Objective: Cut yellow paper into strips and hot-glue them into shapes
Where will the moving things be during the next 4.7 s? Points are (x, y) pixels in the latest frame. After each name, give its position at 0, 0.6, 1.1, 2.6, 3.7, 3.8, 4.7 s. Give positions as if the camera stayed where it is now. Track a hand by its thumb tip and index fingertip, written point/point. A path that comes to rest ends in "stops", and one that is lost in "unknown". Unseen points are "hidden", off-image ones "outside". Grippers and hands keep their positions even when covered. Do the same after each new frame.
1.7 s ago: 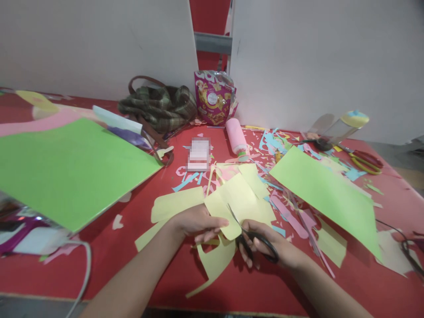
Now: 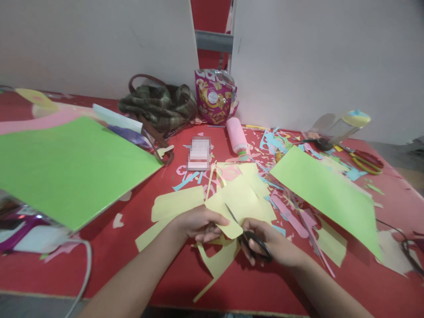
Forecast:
rounded yellow paper strip: (223, 215) (224, 218) (226, 219) (227, 221) (229, 224) stops
left hand: (229, 225)/(215, 233) (228, 227)/(215, 234) (230, 229)/(216, 237) (230, 232)/(216, 237) (233, 234)/(217, 240) stops

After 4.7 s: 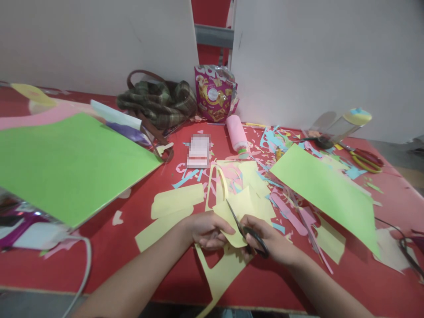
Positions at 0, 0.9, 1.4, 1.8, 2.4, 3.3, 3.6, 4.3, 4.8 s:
black-handled scissors: (244, 230) (243, 229) (243, 228) (243, 227) (255, 212) (258, 209) (252, 209) (250, 212) (243, 220)
large yellow sheet with cutouts: (246, 206) (245, 206) (244, 206) (243, 204) (253, 266) stops
rounded yellow paper strip: (229, 222) (230, 223) (230, 224) (231, 224) (234, 241) (234, 221) (235, 222) (224, 203) (223, 204)
left hand: (232, 234)/(218, 237) (234, 235)/(219, 239) (235, 236)/(220, 240) (235, 236)/(220, 240) (237, 252)/(225, 255) (232, 221)/(216, 224) (238, 209)/(237, 210) (222, 193)/(218, 204) (222, 195)/(221, 205)
right hand: (244, 235)/(243, 237) (244, 236)/(243, 234) (242, 235)/(244, 235) (242, 232)/(246, 227) (247, 231)/(258, 211) (251, 219)/(263, 210) (251, 222)/(259, 212) (251, 221)/(254, 223) (246, 229)/(248, 230)

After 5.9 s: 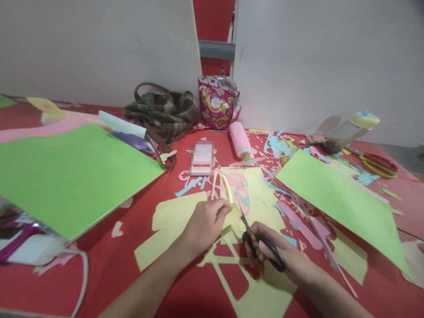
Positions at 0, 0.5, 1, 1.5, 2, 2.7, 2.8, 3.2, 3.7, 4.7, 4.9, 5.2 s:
black-handled scissors: (250, 233) (251, 233) (250, 233) (250, 234) (249, 234) (248, 235) (249, 235) (250, 235) (255, 243) (271, 230) (266, 224) (263, 212)
rounded yellow paper strip: (231, 218) (231, 219) (231, 218) (231, 219) (231, 221) (232, 222) (232, 222) (232, 223) (235, 225) (236, 249) (243, 234) (246, 227)
left hand: (229, 207)/(230, 218) (229, 207)/(229, 218) (229, 206)/(229, 217) (229, 206)/(229, 219) (232, 208)/(226, 224) (233, 210)/(230, 224) (233, 210)/(230, 224) (234, 212)/(232, 225) (234, 214)/(231, 226) (250, 226)/(246, 233) (233, 212)/(234, 214) (204, 211)/(206, 205)
right hand: (257, 244)/(257, 247) (257, 244)/(259, 249) (255, 243)/(256, 245) (252, 245)/(257, 244) (253, 245)/(257, 246) (252, 245)/(256, 244) (252, 246)/(256, 246) (251, 245)/(256, 244) (250, 243)/(256, 244) (257, 240)/(246, 242) (265, 228)/(252, 227) (269, 221)/(254, 219)

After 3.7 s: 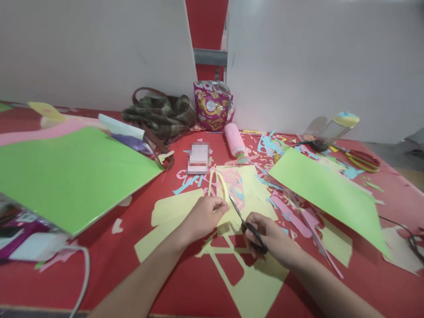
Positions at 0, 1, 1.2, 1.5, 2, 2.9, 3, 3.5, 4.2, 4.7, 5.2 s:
black-handled scissors: (245, 225) (263, 219) (258, 214) (256, 199) stops
rounded yellow paper strip: (229, 216) (231, 238) (237, 224) (240, 218) (242, 212) (242, 212) (242, 211) (243, 211) (245, 237) (254, 225) (245, 246)
rounded yellow paper strip: (176, 207) (176, 207) (176, 207) (176, 207) (168, 217) (186, 230) (186, 232) (206, 220) (233, 236) (235, 223) (242, 245)
left hand: (228, 206)/(226, 217) (243, 216)/(240, 225) (228, 204)/(229, 207) (201, 206)/(203, 200) (202, 206)/(201, 201) (203, 204)/(204, 197) (204, 205)/(204, 196) (211, 186)/(207, 191) (241, 205)/(239, 211) (231, 199)/(232, 198) (246, 214)/(240, 214)
right hand: (243, 230)/(249, 232) (250, 229)/(240, 231) (257, 217)/(246, 218) (261, 212)/(248, 211) (261, 211)/(253, 218) (257, 215)/(251, 222) (257, 216)/(251, 222) (255, 215)/(248, 218) (248, 214)/(250, 218) (260, 203)/(260, 207) (252, 216)/(249, 215)

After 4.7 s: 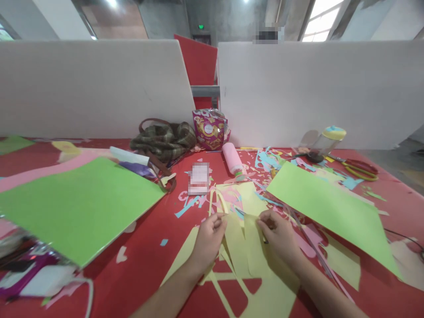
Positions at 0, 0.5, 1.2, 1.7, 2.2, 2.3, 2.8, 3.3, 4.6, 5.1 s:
rounded yellow paper strip: (255, 246) (245, 270) (253, 275) (251, 276) (245, 268) (244, 268) (246, 272) (243, 268) stops
rounded yellow paper strip: (235, 246) (244, 265) (248, 264) (248, 265) (242, 258) (241, 258) (241, 260) (244, 260) (240, 280) (242, 278)
yellow hot glue gun: hidden hidden hidden hidden hidden hidden hidden hidden (281, 178) (296, 161)
light green paper sheet: (335, 208) (335, 208) (335, 208) (335, 208) (335, 208) (335, 208) (335, 208) (335, 208) (351, 202) (353, 204)
left hand: (230, 220)/(231, 219) (245, 236)/(239, 236) (245, 235)/(244, 237) (245, 239)/(246, 239) (242, 235)/(246, 238) (242, 235)/(246, 237) (242, 237)/(247, 243) (239, 234)/(242, 241) stops
right hand: (260, 222)/(260, 226) (252, 237)/(249, 235) (253, 245)/(243, 240) (248, 239)/(244, 240) (250, 236)/(246, 239) (251, 237)/(246, 239) (250, 237)/(247, 243) (273, 216)/(271, 220) (295, 181)/(291, 181) (308, 170)/(305, 164)

